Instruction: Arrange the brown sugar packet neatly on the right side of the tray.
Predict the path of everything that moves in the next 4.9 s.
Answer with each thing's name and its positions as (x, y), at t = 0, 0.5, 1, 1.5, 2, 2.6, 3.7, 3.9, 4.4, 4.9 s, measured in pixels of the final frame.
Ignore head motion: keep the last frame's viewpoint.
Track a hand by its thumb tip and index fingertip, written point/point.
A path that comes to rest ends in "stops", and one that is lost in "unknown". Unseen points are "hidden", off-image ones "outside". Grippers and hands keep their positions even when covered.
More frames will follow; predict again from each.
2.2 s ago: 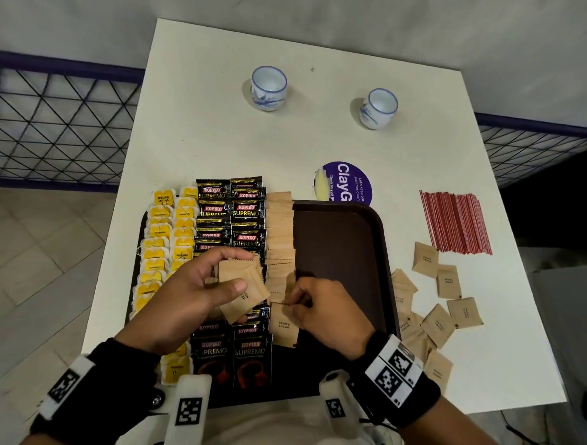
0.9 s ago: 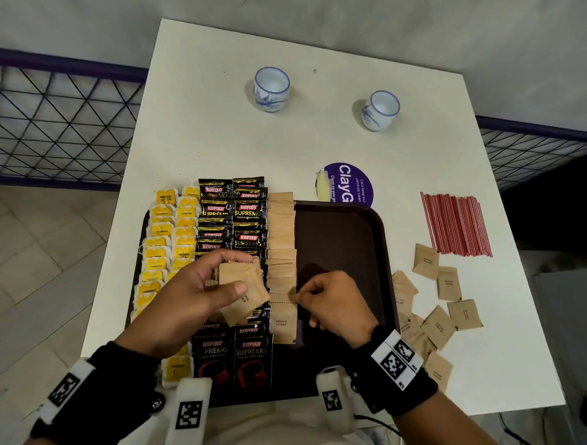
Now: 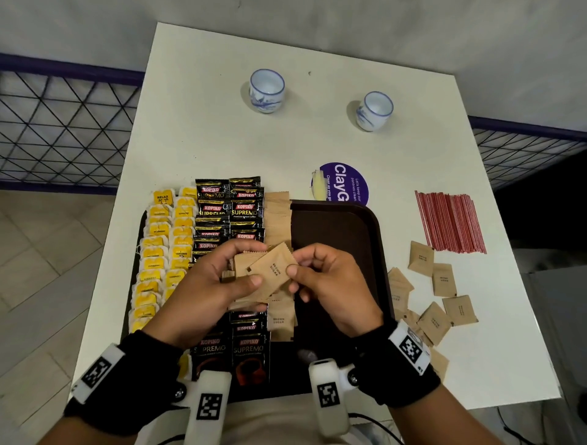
small stack of brown sugar packets: (248, 273) (227, 279) (231, 276) (234, 275) (242, 277) (260, 283) (243, 295) (244, 295) (241, 291) (247, 292)
brown sugar packet: (273, 269) (298, 337) (284, 333) (281, 325) (282, 325) (282, 325) hidden hidden hidden hidden
brown sugar packet: hidden hidden hidden hidden hidden (282, 273) (284, 338) stops
brown sugar packet: hidden hidden hidden hidden hidden hidden hidden hidden (270, 292) (291, 299)
left hand: (260, 280)/(266, 251) (231, 282)/(238, 253) (235, 280)/(244, 250) (239, 280)/(247, 250) (250, 280)/(256, 252) (275, 281)/(279, 258) (241, 290)/(255, 268) (240, 290)/(255, 267) (257, 297)/(268, 264) (255, 293)/(266, 263)
right hand: (288, 270)/(288, 265) (308, 322)/(308, 319) (291, 317)/(293, 313) (287, 306)/(294, 303) (293, 294)/(303, 291) (290, 278)/(292, 267) (294, 329)/(298, 333) (289, 324)/(299, 333) (290, 286)/(296, 283) (306, 297)/(310, 292)

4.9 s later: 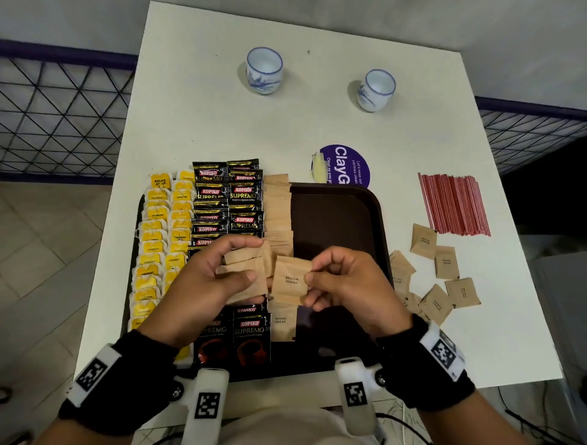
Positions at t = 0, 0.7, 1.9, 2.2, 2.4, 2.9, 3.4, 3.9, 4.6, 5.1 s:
small stack of brown sugar packets: (246, 273) (244, 276) (253, 263) (240, 272) (246, 271) (242, 271) (244, 273) (267, 263) (267, 272) (250, 272)
brown sugar packet: (291, 280) (288, 334) (284, 345) (284, 345) hidden hidden hidden hidden hidden hidden
brown sugar packet: hidden hidden (297, 257) (300, 326) (289, 336) (291, 343) (290, 341) stops
brown sugar packet: hidden hidden hidden hidden hidden hidden hidden hidden (302, 234) (308, 186)
left hand: (255, 275)/(265, 245) (236, 283)/(259, 248) (255, 269)/(262, 245) (233, 277)/(245, 252) (239, 277)/(252, 253) (236, 276)/(248, 251) (238, 277)/(251, 253) (264, 273)/(265, 240) (272, 276)/(276, 249) (251, 277)/(259, 250)
right hand: (306, 279)/(310, 274) (300, 330)/(304, 325) (310, 269)/(317, 269) (320, 327)/(317, 327) (306, 327)/(306, 333) (299, 326)/(308, 338) (295, 325)/(305, 338) (299, 288)/(307, 281) (319, 228)/(319, 227) (322, 179)/(320, 175)

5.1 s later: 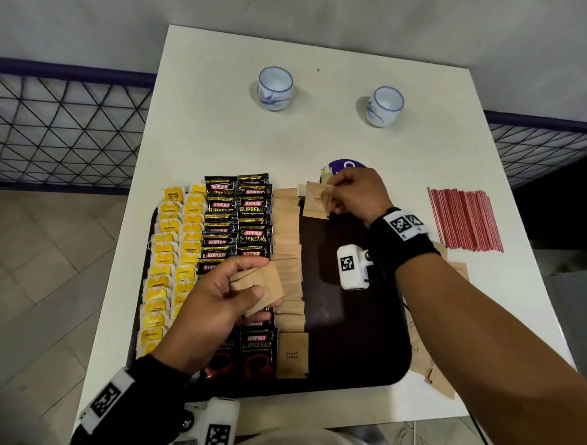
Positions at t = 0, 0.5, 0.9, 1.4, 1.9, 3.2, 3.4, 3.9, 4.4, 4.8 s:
small stack of brown sugar packets: (259, 286) (262, 281) (267, 278) (279, 260) (293, 259) (272, 266) (273, 266) (276, 263) (280, 259) (282, 256)
brown sugar packet: hidden hidden hidden hidden (310, 248) (316, 224) (314, 223) stops
left hand: (260, 291)/(268, 264) (262, 285)/(270, 260) (267, 283)/(275, 257) (282, 262)/(285, 234) (300, 255)/(299, 242) (266, 268)/(273, 252) (267, 267)/(274, 252) (270, 264)/(276, 250) (273, 262)/(279, 247) (269, 255)/(278, 241)
right hand: (330, 193)/(329, 190) (325, 194)/(323, 189) (328, 195)/(323, 190) (326, 214)/(331, 214) (313, 257)/(320, 253) (327, 216)/(325, 216) (327, 213)/(325, 214) (325, 213)/(323, 213) (323, 212)/(323, 211) (323, 215)/(328, 209)

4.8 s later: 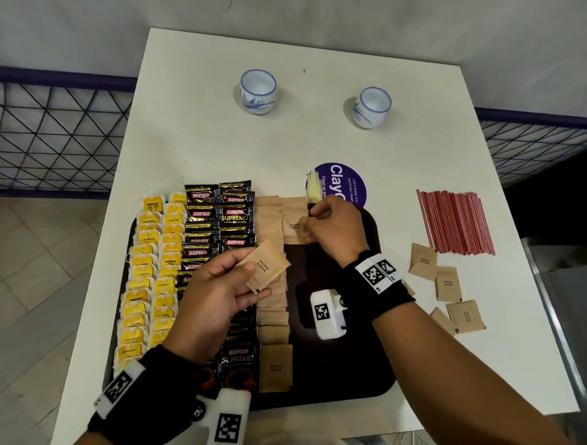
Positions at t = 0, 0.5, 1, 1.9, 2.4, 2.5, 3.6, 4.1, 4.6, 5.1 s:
brown sugar packet: hidden (282, 249) (312, 243) (297, 239) stops
loose bunch of brown sugar packets: (446, 288) (446, 288) (446, 288) (446, 288) (436, 333) (437, 333) (458, 331) (444, 334) (447, 336) (453, 328)
left hand: (249, 266)/(259, 251) (268, 255)/(271, 247) (263, 272)/(269, 264) (274, 304)/(284, 302) (399, 337)/(412, 321) (413, 351)/(425, 333) (415, 372)/(440, 295) (418, 359)/(445, 282) (414, 359)/(429, 300) (418, 356)/(425, 305)
right hand: (308, 221)/(313, 215) (309, 256)/(306, 248) (326, 246)/(328, 242) (360, 241)/(356, 237) (434, 357)/(450, 307) (431, 369)/(445, 316) (449, 367)/(474, 304) (444, 361)/(449, 295) (441, 357)/(446, 298) (442, 347)/(451, 307)

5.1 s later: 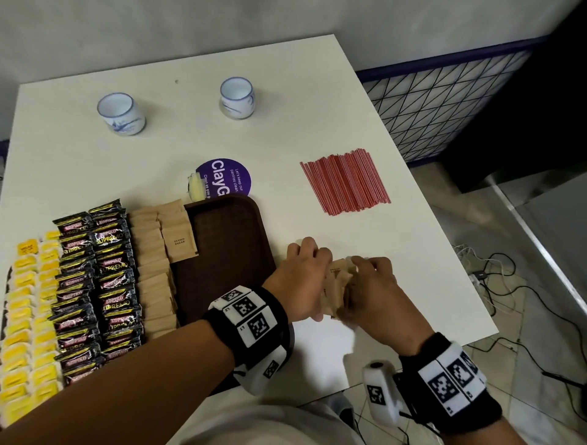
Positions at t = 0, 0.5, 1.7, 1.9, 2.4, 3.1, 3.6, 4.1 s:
loose bunch of brown sugar packets: (337, 284) (336, 283) (334, 285) (334, 282) (335, 283) (334, 282) (290, 249) (166, 268)
left hand: (321, 322)/(324, 270) (328, 311)/(339, 255) (323, 308)/(334, 257) (321, 306)/(330, 250) (319, 306)/(331, 242) (319, 291)/(326, 272) (297, 251)/(291, 230) (182, 276)/(173, 248)
right hand: (338, 307)/(345, 265) (346, 302)/(347, 262) (344, 297)/(343, 257) (343, 293)/(344, 258) (344, 297)/(346, 272) (341, 299)/(344, 278) (315, 238)/(301, 227) (208, 244)/(195, 230)

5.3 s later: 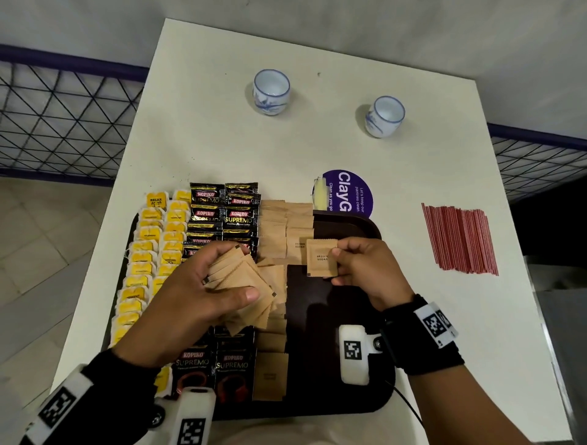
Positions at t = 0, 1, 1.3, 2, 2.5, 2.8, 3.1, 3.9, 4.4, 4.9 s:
loose bunch of brown sugar packets: (246, 290) (247, 294) (249, 295) (263, 285) (252, 278) (236, 275) (238, 274) (242, 278) (246, 279) (254, 277)
brown sugar packet: (322, 258) (302, 256) (301, 256) (299, 246) stops
brown sugar packet: hidden hidden hidden (290, 271) (314, 252) (325, 258) (311, 269) (300, 266) (299, 265) hidden
left hand: (254, 299)/(250, 250) (255, 304)/(250, 258) (261, 303)/(252, 257) (272, 299)/(269, 255) (259, 290)/(257, 251) (242, 285)/(239, 246) (246, 287)/(239, 245) (247, 290)/(245, 249) (252, 294)/(251, 249) (262, 295)/(259, 253)
right hand: (333, 251)/(327, 253) (312, 249)/(312, 249) (314, 248)/(313, 249) (299, 288)/(306, 274) (332, 256)/(326, 251) (344, 248)/(341, 242) (322, 254)/(316, 252) (313, 248)/(305, 247) (316, 247)/(306, 243) (290, 265)/(293, 261)

